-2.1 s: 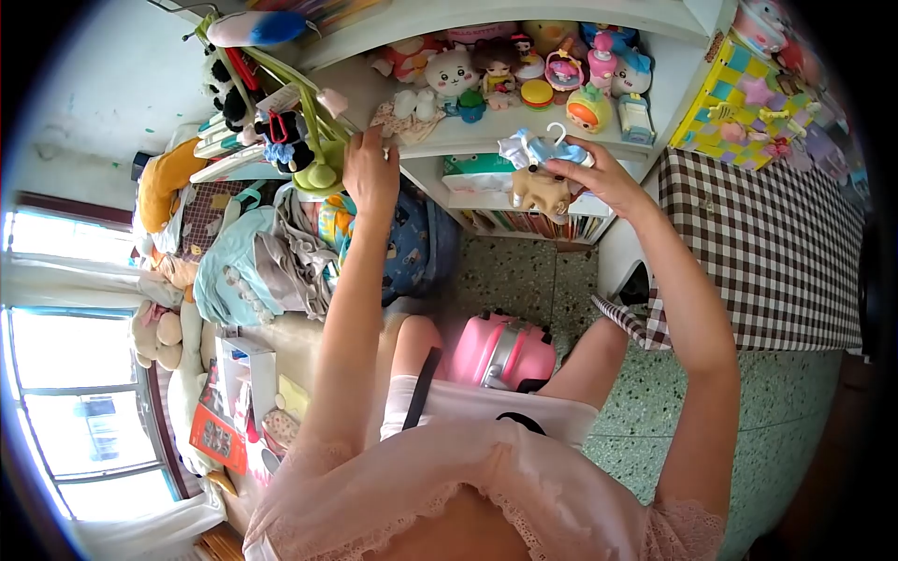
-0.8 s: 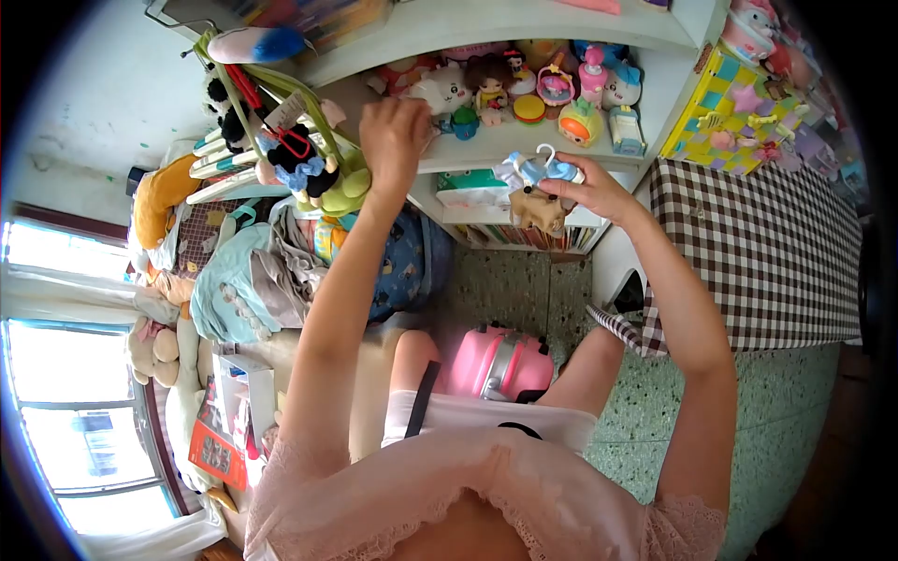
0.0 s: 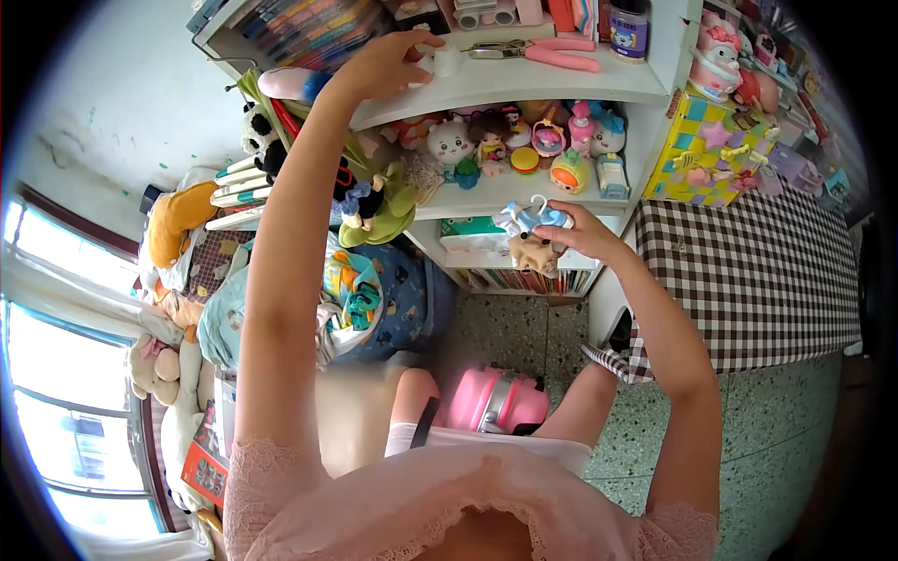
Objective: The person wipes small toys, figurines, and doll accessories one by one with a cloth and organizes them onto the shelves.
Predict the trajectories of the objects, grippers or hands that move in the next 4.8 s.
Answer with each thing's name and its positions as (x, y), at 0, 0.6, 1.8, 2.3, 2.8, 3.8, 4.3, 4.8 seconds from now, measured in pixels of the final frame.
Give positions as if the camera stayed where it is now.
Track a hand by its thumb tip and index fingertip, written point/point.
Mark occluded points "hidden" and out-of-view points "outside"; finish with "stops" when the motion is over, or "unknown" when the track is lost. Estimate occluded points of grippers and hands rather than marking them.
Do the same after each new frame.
blue and brown doll clothes with hanger: (533, 233) (535, 235) (536, 235) (536, 236) (536, 251) (692, 318) (710, 293) (717, 292)
floral cloth: (422, 178) (427, 181) (419, 182) (406, 178) (494, 214) (658, 277) (661, 282) (672, 285)
cream doll garment: hidden hidden hidden (421, 183) (526, 223) (678, 277) (678, 310) (669, 318)
left hand: (430, 75)/(443, 45) (416, 172)/(410, 166) (420, 204)/(414, 184) (395, 200)/(394, 194) (478, 243)/(480, 218) (651, 278)/(659, 258) (658, 293)/(658, 250) (656, 287)/(654, 276)
right hand: (533, 233)/(540, 210) (533, 234)/(540, 209) (535, 235)/(542, 209) (532, 236)/(535, 212) (553, 221)/(544, 211) (675, 305)/(683, 294) (705, 305)/(700, 298) (692, 295)/(713, 286)

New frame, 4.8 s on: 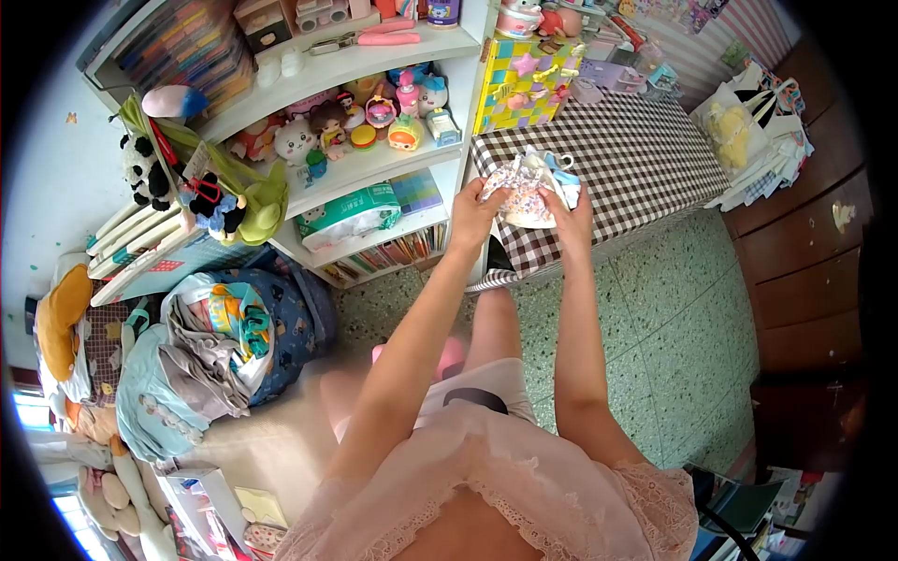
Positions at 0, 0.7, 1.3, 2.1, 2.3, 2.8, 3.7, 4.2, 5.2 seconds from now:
blue and brown doll clothes with hanger: (564, 182) (548, 176) (535, 171) stops
floral cloth: (522, 187) (505, 184) (448, 174) (405, 176) (403, 179) (403, 185) (376, 182) (374, 188) (376, 173)
cream doll garment: (530, 215) (543, 199) (553, 186) stops
small blue square toy: hidden hidden hidden hidden hidden (304, 180) (354, 197) (355, 196) (310, 54)
left hand: (509, 191)/(504, 185) (497, 185)/(487, 167) (436, 201)/(444, 180) (375, 174)/(363, 164) (313, 180)/(295, 159) (314, 187)/(297, 174) (363, 206)/(349, 188) (362, 205)/(351, 186) (313, 70)/(304, 50)
right hand: (542, 188)/(559, 178) (537, 168)/(548, 151) (443, 161)/(433, 154) (396, 169)/(392, 168) (395, 171)/(392, 170) (392, 178)/(389, 174) (385, 183)/(368, 169) (383, 189)/(362, 176) (387, 176)/(375, 158)

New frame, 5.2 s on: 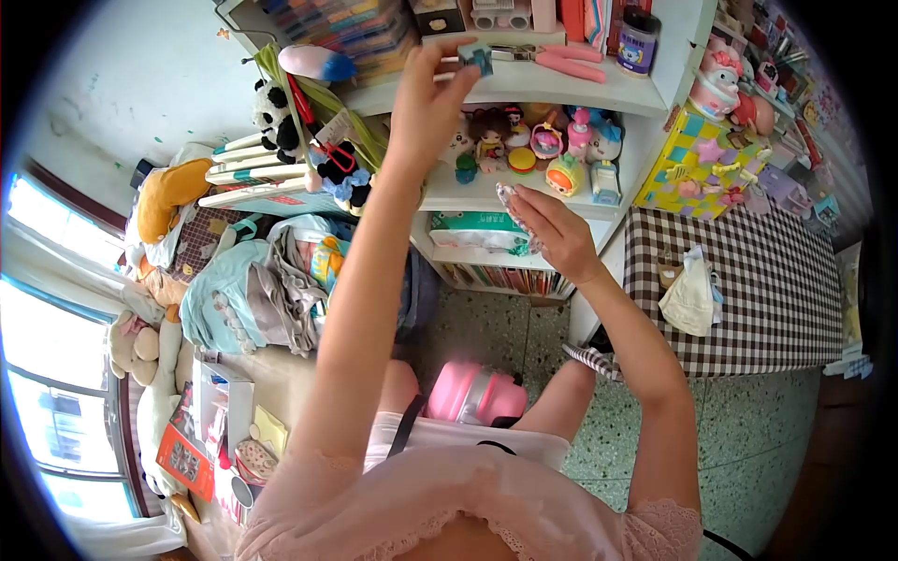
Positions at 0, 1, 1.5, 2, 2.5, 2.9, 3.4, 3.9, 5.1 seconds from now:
floral cloth: (516, 213) (516, 215) (518, 218) (515, 217) (518, 217) (517, 217) (520, 212) (545, 192) (537, 195)
pink-handled pliers: (547, 56) (572, 62) (602, 71) (596, 29) outside outside outside outside hidden
left hand: (476, 79)/(470, 52) (545, 62)/(564, 54) (581, 74)/(592, 66) (559, 42)/(589, 29) outside outside outside outside (489, 46)/(487, 24)
right hand: (527, 220)/(519, 198) (526, 226)/(512, 202) (529, 225)/(513, 202) (525, 226)/(512, 202) (528, 222)/(514, 201) (526, 223)/(512, 202) (529, 222)/(516, 198) (557, 198)/(544, 174) (547, 202)/(535, 179)

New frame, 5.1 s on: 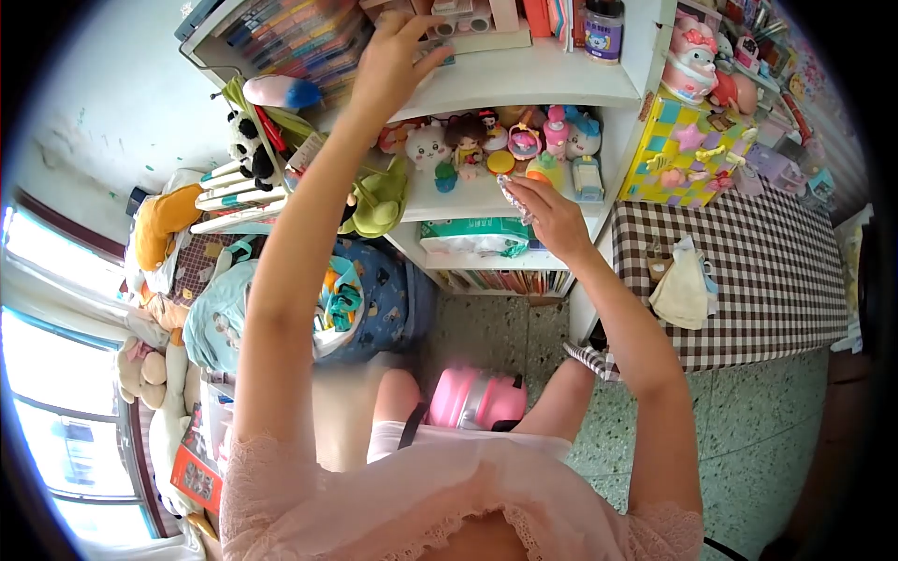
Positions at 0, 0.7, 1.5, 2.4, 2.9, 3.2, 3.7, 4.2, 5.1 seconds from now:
floral cloth: (515, 199) (515, 200) (523, 198) (534, 196) (541, 185) (527, 198) (523, 204) (576, 182) (527, 194)
green and blue toy: (445, 177) (444, 176) (503, 202) (501, 201) (491, 177) (470, 53) stops
round yellow-green figurine with orange hair: (544, 171) (544, 171) (544, 171) (544, 171) (544, 171) (544, 171) (544, 171) (544, 171) (515, 208)
left hand: (449, 53)/(445, 31) (453, 185)/(428, 169) (509, 214)/(495, 186) (508, 214)/(480, 177) (500, 192)/(483, 156) (485, 60)/(455, 50) (485, 59)/(457, 42) (520, 185)/(513, 166) (530, 216)/(500, 196)
right hand: (526, 205)/(510, 183) (529, 206)/(511, 184) (524, 208)/(521, 182) (538, 188)/(521, 173) (548, 198)/(532, 169) (535, 205)/(520, 179) (528, 209)/(517, 186) (585, 178)/(578, 165) (531, 205)/(520, 181)

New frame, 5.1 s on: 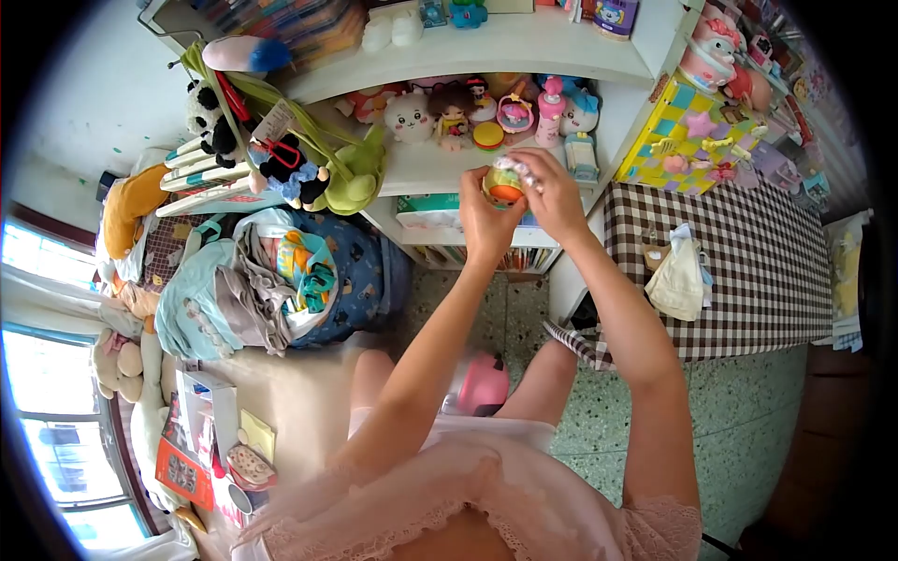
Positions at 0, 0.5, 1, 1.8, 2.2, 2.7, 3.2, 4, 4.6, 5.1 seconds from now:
floral cloth: (519, 170) (508, 176) (522, 175) (505, 191) hidden hidden hidden (503, 181) (484, 214) (485, 210)
round yellow-green figurine with orange hair: (504, 184) (486, 185) (523, 36) (523, 2) (518, 11) stops
light blue miniature toy bed: (581, 158) (581, 158) (581, 158) (581, 158) (584, 159) (571, 165) (536, 169) (471, 194) (456, 183) (457, 182)
left hand: (520, 193)/(488, 171) (465, 170)/(485, 167) (564, 66)/(490, 10) (544, 16)/outside (577, 184)/(583, 166) (561, 181)/(557, 157) (542, 194)/(520, 162) (482, 216)/(455, 188) (467, 203)/(440, 179) (453, 199)/(450, 184)
right hand: (522, 182)/(513, 155) (522, 185)/(509, 156) (526, 182)/(518, 153) (514, 198)/(499, 171) (511, 225)/(502, 218) (525, 236)/(515, 231) (519, 233)/(521, 235) (518, 188)/(507, 151) (496, 211)/(472, 187) (495, 209)/(470, 186)

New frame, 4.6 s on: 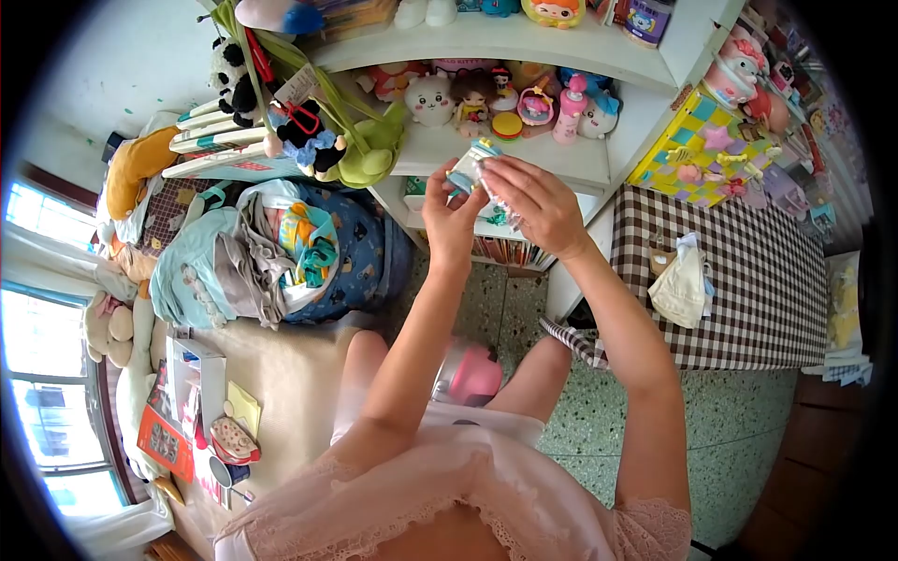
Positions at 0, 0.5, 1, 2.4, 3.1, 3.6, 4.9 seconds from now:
floral cloth: (500, 199) (500, 195) (503, 190) (498, 162) (490, 170) (549, 148) (544, 158)
light blue miniature toy bed: (473, 167) (474, 167) (488, 200) (482, 189) (468, 193) (512, 92) (653, 50)
left hand: (482, 187)/(457, 161) (469, 183)/(466, 168) (504, 215)/(490, 175) (492, 202)/(474, 163) (486, 199)/(462, 170) (530, 122)/(483, 91) (504, 156)/(488, 143)
right hand: (511, 198)/(491, 171) (510, 196)/(489, 170) (509, 192)/(504, 161) (513, 190)/(497, 161) (503, 208)/(482, 188) (563, 162)/(553, 136) (557, 165)/(553, 146)

